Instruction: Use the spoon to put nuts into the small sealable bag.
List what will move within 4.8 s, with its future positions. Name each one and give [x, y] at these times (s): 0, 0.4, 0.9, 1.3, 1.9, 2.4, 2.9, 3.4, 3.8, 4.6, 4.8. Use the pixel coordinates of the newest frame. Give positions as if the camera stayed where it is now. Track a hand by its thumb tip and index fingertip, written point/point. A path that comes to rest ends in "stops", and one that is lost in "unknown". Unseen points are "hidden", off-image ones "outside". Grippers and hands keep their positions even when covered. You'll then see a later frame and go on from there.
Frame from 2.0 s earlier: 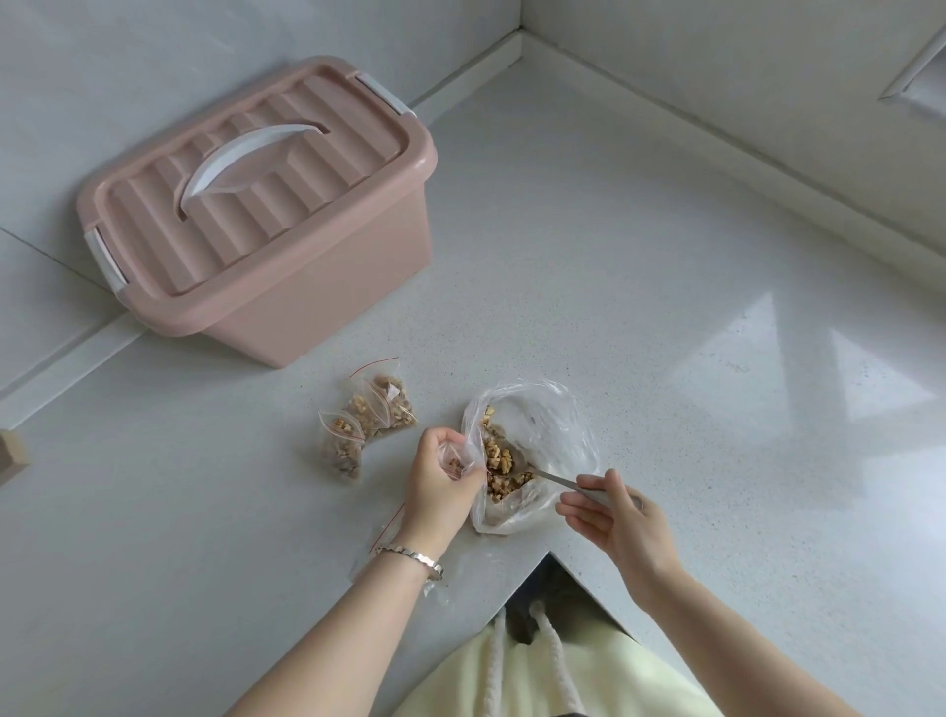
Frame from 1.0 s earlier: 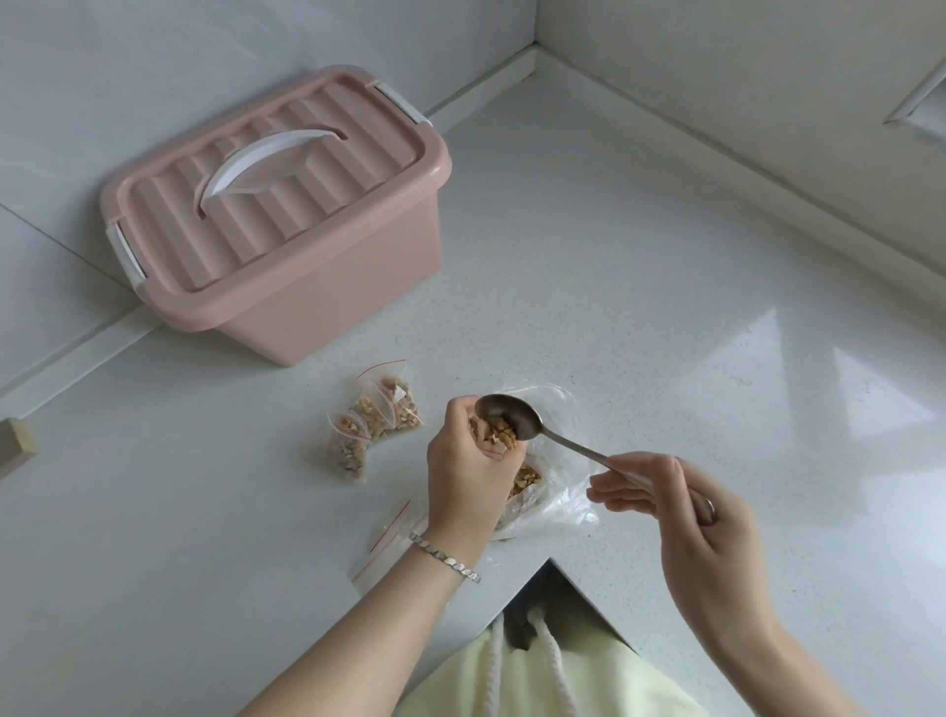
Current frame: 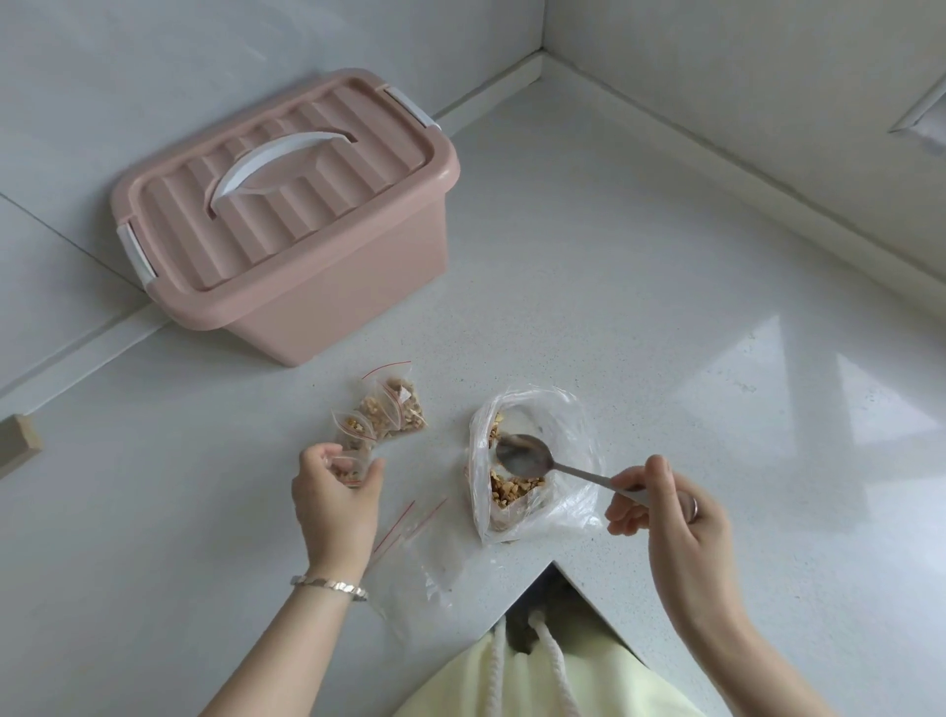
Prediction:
metal spoon: [585, 476] [577, 486] [574, 481] [612, 449] [617, 483] [620, 495] [619, 515] [615, 503] [613, 504] [631, 469] [636, 460]
small red-striped zip bag: [349, 467] [383, 472] stops
small red-striped zip bag: [399, 569] [399, 569] [380, 567] [357, 595] [510, 523] [547, 517] [542, 525] [545, 514] [548, 514] [590, 427] [600, 435]
left hand: [378, 459]/[344, 448] [417, 480]/[360, 438] [389, 548]/[380, 526] [401, 506]/[395, 514] [544, 460]/[544, 464] [545, 474]/[558, 470] [546, 469]/[553, 461] [552, 485]/[574, 501] [537, 482]/[568, 509] [542, 462]/[533, 401] [610, 495]/[544, 368]
right hand: [651, 458]/[605, 493] [639, 469]/[598, 506] [637, 460]/[598, 498] [731, 442]/[652, 471] [551, 465]/[548, 483] [548, 477]/[538, 475] [547, 489]/[537, 487] [550, 492]/[544, 500] [542, 494]/[528, 493] [578, 419]/[572, 421] [559, 433]/[551, 437]

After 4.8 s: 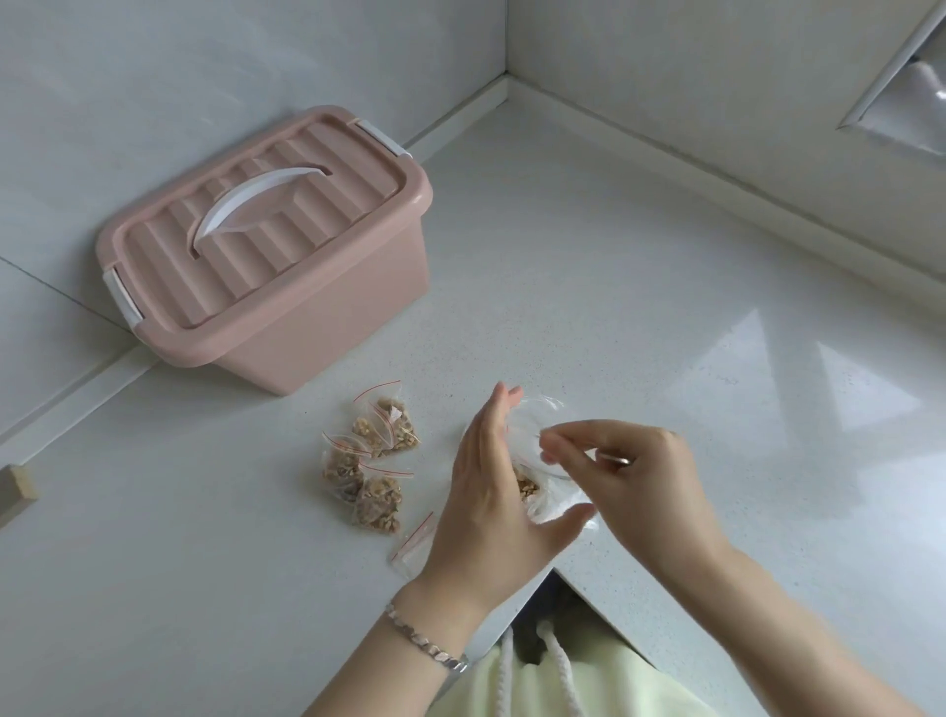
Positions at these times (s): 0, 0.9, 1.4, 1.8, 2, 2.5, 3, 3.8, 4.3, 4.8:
metal spoon: [615, 460] [595, 457] [617, 447] [594, 496] [586, 496] [578, 499] [614, 467] [610, 450] [574, 486] [565, 510]
small red-striped zip bag: [535, 438] [533, 467] [447, 498] [488, 508] [484, 507] [486, 515] [481, 480] [496, 453] [479, 499] [472, 502]
left hand: [594, 496]/[520, 378] [567, 456]/[519, 417] [482, 490]/[465, 478] [526, 508]/[511, 500] [525, 500]/[511, 497] [523, 506]/[512, 500] [520, 477]/[493, 459] [526, 441]/[503, 434] [504, 495]/[486, 479] [504, 491]/[495, 478]
right hand: [540, 439]/[532, 444] [528, 459]/[533, 465] [660, 419]/[629, 452] [608, 495]/[594, 512] [614, 495]/[592, 508] [615, 481]/[586, 500] [687, 459]/[638, 472] [684, 467]/[636, 471] [601, 502]/[579, 502] [612, 502]/[579, 515]

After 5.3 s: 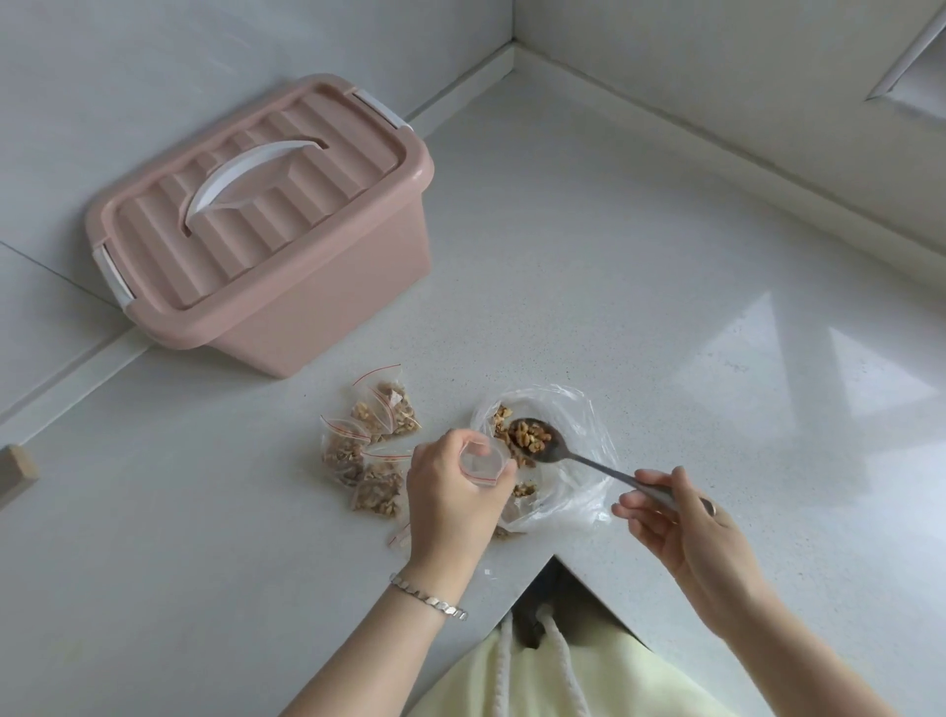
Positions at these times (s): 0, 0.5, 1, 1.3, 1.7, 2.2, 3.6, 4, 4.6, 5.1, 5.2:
metal spoon: [603, 469] [598, 460] [583, 465] [563, 463] [563, 474] [592, 482] [601, 445] [559, 453] [582, 466] [588, 441] [578, 440]
large clear plastic bag of nuts: [550, 464] [550, 464] [550, 464] [531, 451] [530, 450] [539, 456] [539, 458] [524, 455] [536, 466] stops
small red-striped zip bag: [482, 466] [506, 446] [482, 479] [479, 479] [487, 477] [489, 476] [492, 468] [481, 457] [476, 458] [480, 450] [484, 441]
left hand: [515, 460]/[494, 446] [537, 437]/[513, 437] [504, 479]/[488, 469] [513, 479]/[496, 470] [523, 479]/[511, 468] [516, 480]/[503, 470] [520, 464]/[504, 449] [513, 456]/[503, 448] [508, 458]/[495, 446] [512, 441]/[490, 434] [521, 433]/[493, 426]
right hand: [675, 465]/[630, 477] [681, 477]/[625, 474] [612, 476]/[589, 480] [592, 477]/[569, 478] [602, 475]/[571, 482] [652, 481]/[611, 489] [641, 453]/[611, 456] [599, 458]/[568, 463] [639, 468]/[600, 473] [677, 450]/[614, 454] [672, 451]/[603, 456]

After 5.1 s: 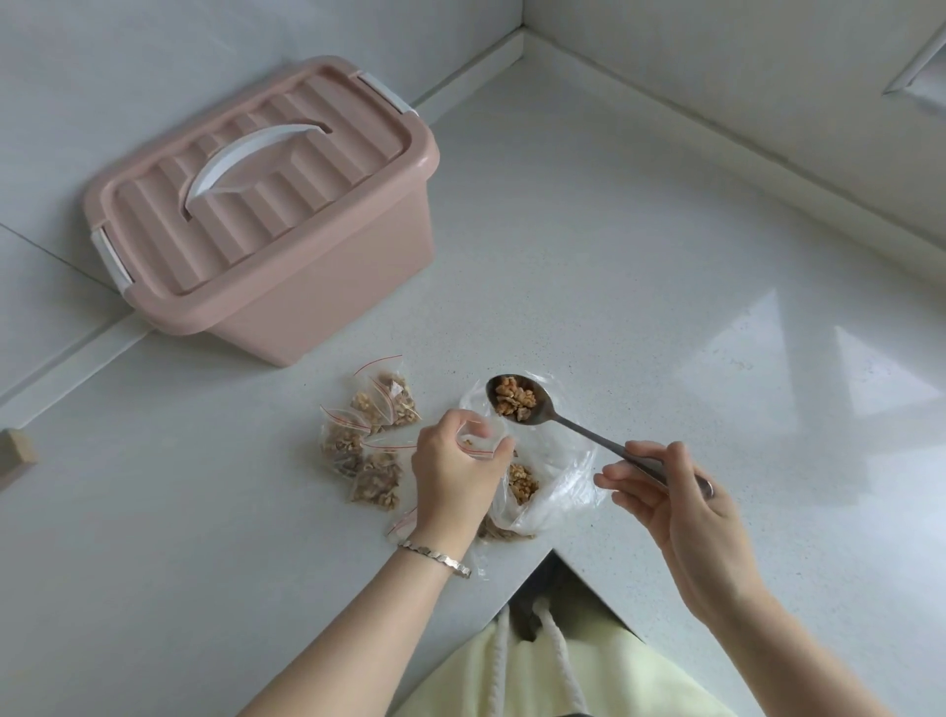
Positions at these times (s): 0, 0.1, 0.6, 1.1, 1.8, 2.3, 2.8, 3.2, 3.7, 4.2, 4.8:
metal spoon: [591, 436] [581, 436] [577, 446] [599, 447] [571, 450] [600, 475] [572, 466] [614, 455] [570, 445] [591, 474] [586, 480]
small red-striped zip bag: [480, 444] [484, 435] [484, 438] [448, 440] [487, 422] [463, 438] [478, 432] [461, 428] [486, 426] [364, 465] [335, 492]
left hand: [513, 435]/[491, 427] [523, 426]/[494, 419] [525, 427]/[504, 415] [473, 427]/[452, 420] [510, 426]/[496, 421] [475, 442]/[469, 437] [499, 436]/[489, 434] [483, 429]/[465, 412] [519, 418]/[497, 405] [394, 449]/[369, 444] [443, 505]/[434, 481]
right hand: [682, 448]/[617, 450] [678, 449]/[606, 451] [661, 469]/[604, 468] [640, 450]/[607, 460] [623, 448]/[587, 454] [651, 465]/[616, 479] [623, 463]/[586, 471] [687, 456]/[634, 464] [653, 463]/[593, 464] [650, 466]/[607, 488] [639, 460]/[605, 491]

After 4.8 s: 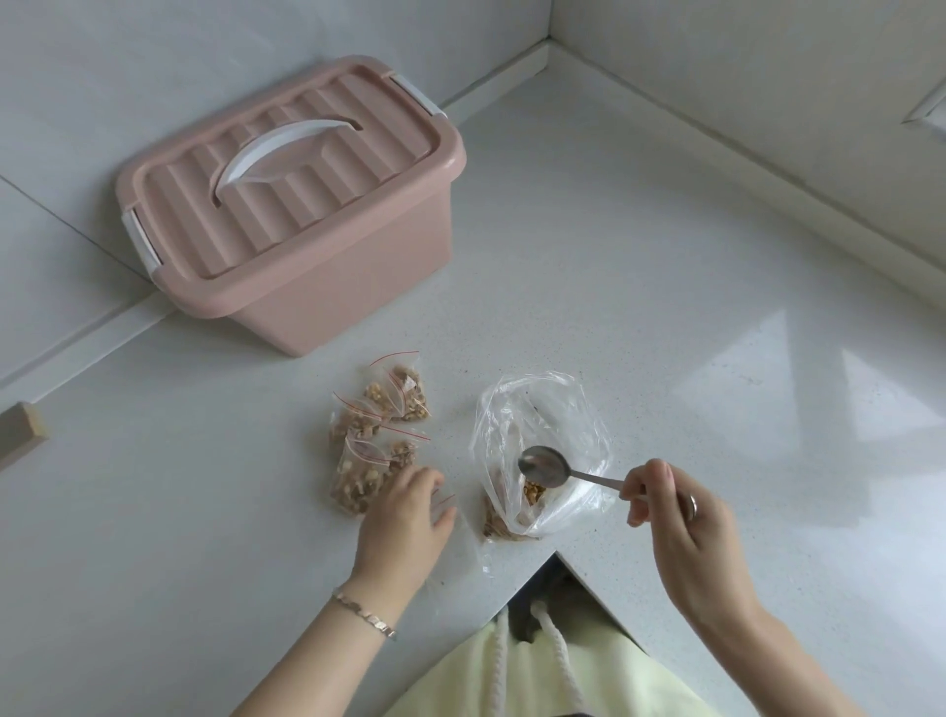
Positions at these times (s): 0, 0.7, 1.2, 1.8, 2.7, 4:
metal spoon: [600, 480] [636, 486] [614, 489] [630, 511] [621, 475] [606, 458]
small red-striped zip bag: [455, 532] [449, 524] [546, 467] [560, 463] [549, 475] [559, 466]
left hand: [451, 501]/[442, 477] [437, 475]/[430, 468] [544, 444]/[553, 429] [559, 461]/[558, 434] [525, 446]/[521, 469] [587, 486]/[567, 427]
right hand: [655, 462]/[618, 493] [678, 431]/[641, 487] [538, 429]/[532, 454] [559, 439]/[545, 463] [567, 458]/[558, 476] [568, 459]/[569, 455]

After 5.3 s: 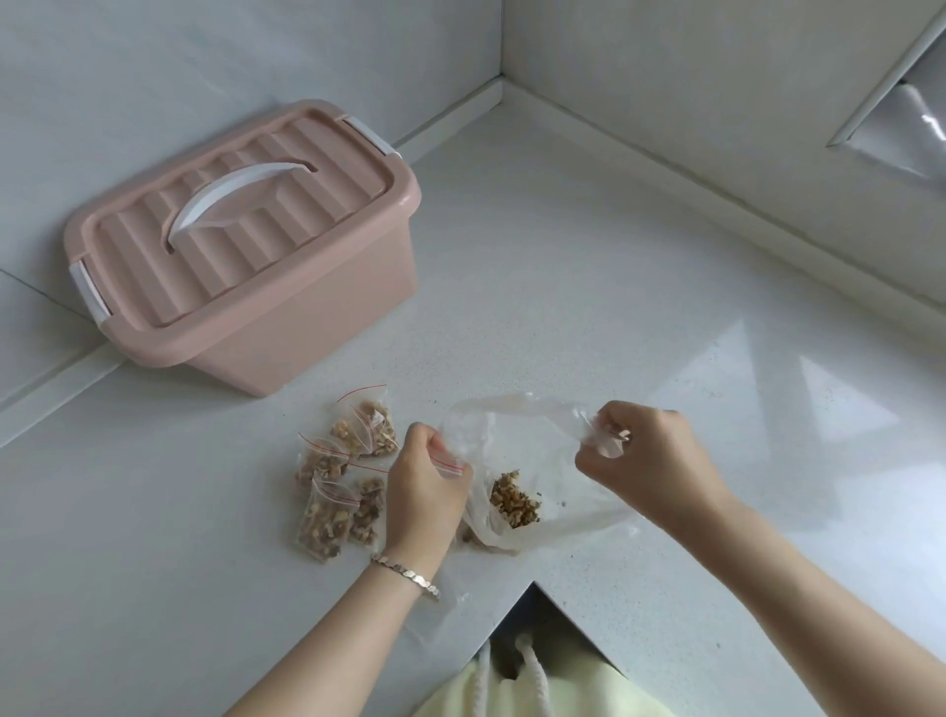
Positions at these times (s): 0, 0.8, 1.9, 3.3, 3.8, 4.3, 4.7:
metal spoon: [621, 436] [620, 444] [592, 478] [615, 466] [529, 479] [598, 481] [564, 481]
large clear plastic bag of nuts: [535, 473] [543, 490] stops
small red-striped zip bag: [448, 467] [466, 491] [472, 486] [492, 500] [488, 492] [438, 490] [452, 501]
left hand: [461, 464]/[446, 452] [467, 485]/[464, 453] [472, 489]/[473, 452] [514, 512]/[495, 446] [528, 489]/[488, 440] [477, 482]/[440, 439] [478, 498]/[462, 467]
right hand: [585, 447]/[597, 452] [654, 394]/[619, 442] [610, 448]/[601, 477] [694, 398]/[646, 454] [551, 437]/[550, 486] [624, 445]/[606, 484] [597, 463]/[576, 486]

